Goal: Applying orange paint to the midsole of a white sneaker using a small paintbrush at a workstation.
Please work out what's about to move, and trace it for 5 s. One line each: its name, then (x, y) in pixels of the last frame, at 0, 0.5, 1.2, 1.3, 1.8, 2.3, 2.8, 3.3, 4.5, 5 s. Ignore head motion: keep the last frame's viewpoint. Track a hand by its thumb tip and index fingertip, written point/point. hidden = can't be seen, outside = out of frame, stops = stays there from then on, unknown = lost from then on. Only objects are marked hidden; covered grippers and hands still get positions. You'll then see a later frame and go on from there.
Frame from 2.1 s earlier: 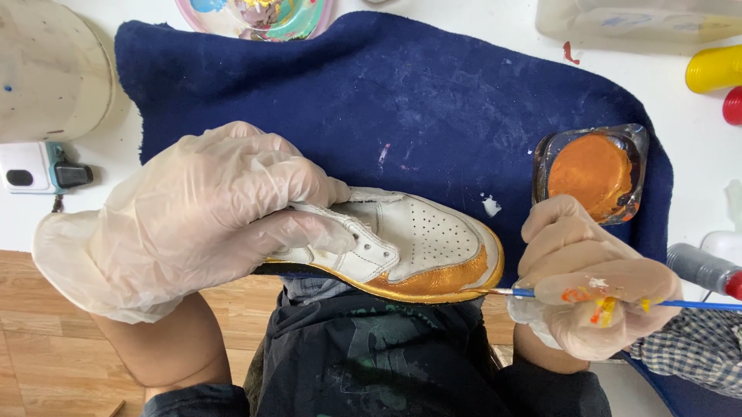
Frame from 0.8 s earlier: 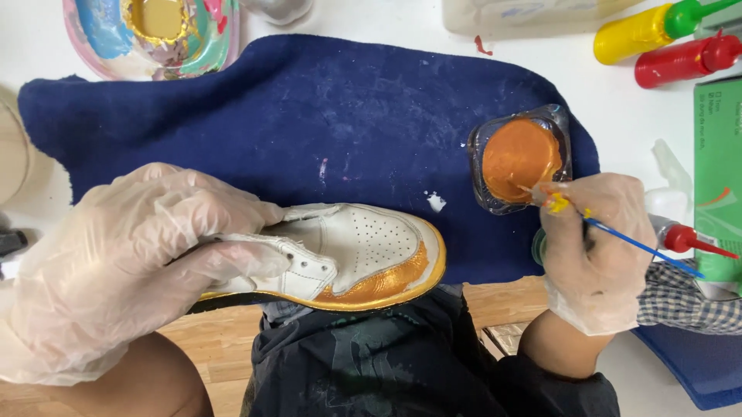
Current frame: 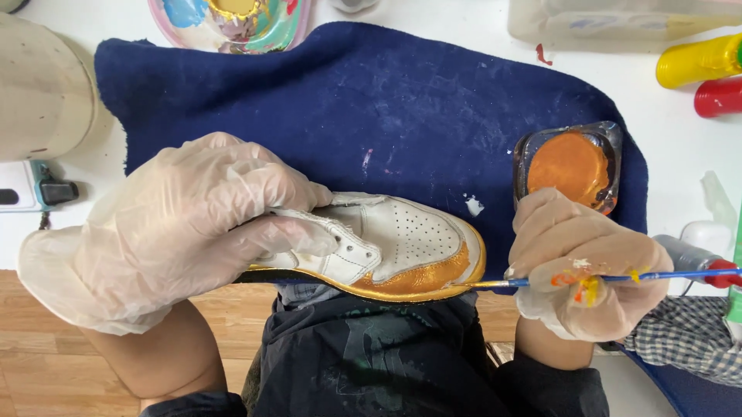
small blue paintbrush: (609, 278) (602, 275) (596, 279) (604, 275) (612, 281) (602, 277) (594, 285) (603, 285) (596, 294) (595, 299)
right hand: (564, 288)/(570, 265) (576, 280)/(570, 263) (553, 282)/(561, 266) (570, 279)/(566, 264) (557, 286)/(571, 270) (549, 281)/(564, 264) (563, 289)/(529, 283) (565, 293)/(559, 274) (553, 306)/(554, 283) (549, 310)/(546, 287)

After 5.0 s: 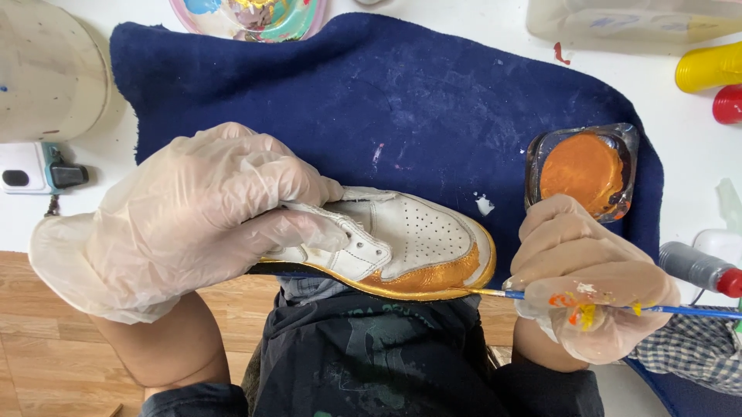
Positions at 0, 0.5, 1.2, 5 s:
right hand: (564, 314)/(561, 291) (542, 322)/(549, 293) (543, 321)/(555, 300) (615, 279)/(589, 270)

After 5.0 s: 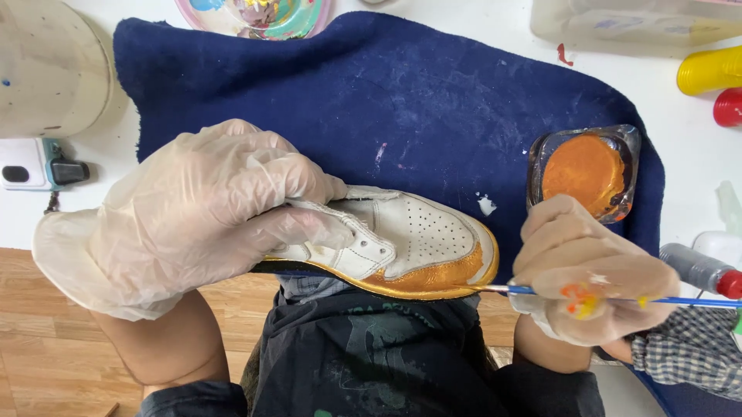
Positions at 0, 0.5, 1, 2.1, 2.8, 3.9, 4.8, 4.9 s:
white sneaker with orange paint: (352, 241) (354, 241) (356, 238) (357, 238) (354, 245) (351, 258) (341, 229) (343, 239)
small blue paintbrush: (614, 298) (616, 300) (604, 304) (617, 310) (622, 313) (688, 274) (702, 266) (687, 272)
left hand: (330, 221)/(332, 198) (331, 222)/(336, 196) (332, 219)/(336, 195) (333, 221)/(335, 194) (331, 229)/(326, 206) (399, 297)/(361, 297) (343, 266)/(347, 248) (357, 271)/(342, 261)
right hand: (621, 275)/(595, 266) (607, 268)/(554, 274) (650, 191)/(600, 232) (581, 233)/(569, 254) (633, 322)/(551, 303) (689, 263)/(697, 259) (694, 269)/(665, 227) (687, 271)/(648, 221)

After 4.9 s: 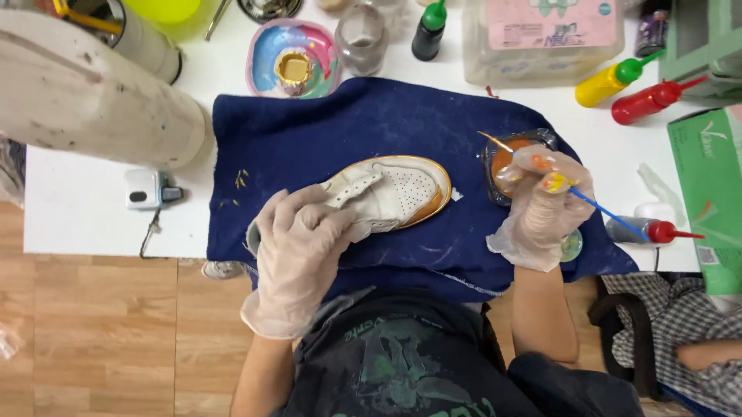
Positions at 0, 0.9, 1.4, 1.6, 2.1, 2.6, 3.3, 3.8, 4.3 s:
white sneaker with orange paint: (350, 203) (358, 195) (361, 198) (363, 194) (347, 174) (333, 175) (361, 179) (377, 171) (374, 185)
small blue paintbrush: (565, 188) (617, 221) (628, 193) (620, 186) (597, 194) (573, 204) (588, 215) (540, 225) (549, 219)
left hand: (360, 223)/(350, 213) (316, 219)/(297, 232) (355, 271)/(305, 255) (360, 271)/(325, 246) (302, 200)/(286, 186) (274, 182)/(279, 145) (339, 218)/(340, 198) (380, 230)/(369, 164) (375, 224)/(367, 180)
right hand: (556, 181)/(540, 166) (623, 221)/(613, 197) (635, 183)/(617, 183) (626, 182)/(618, 176) (598, 185)/(595, 172) (572, 180)/(560, 185) (591, 202)/(584, 193) (530, 194)/(523, 185) (529, 190)/(525, 185)

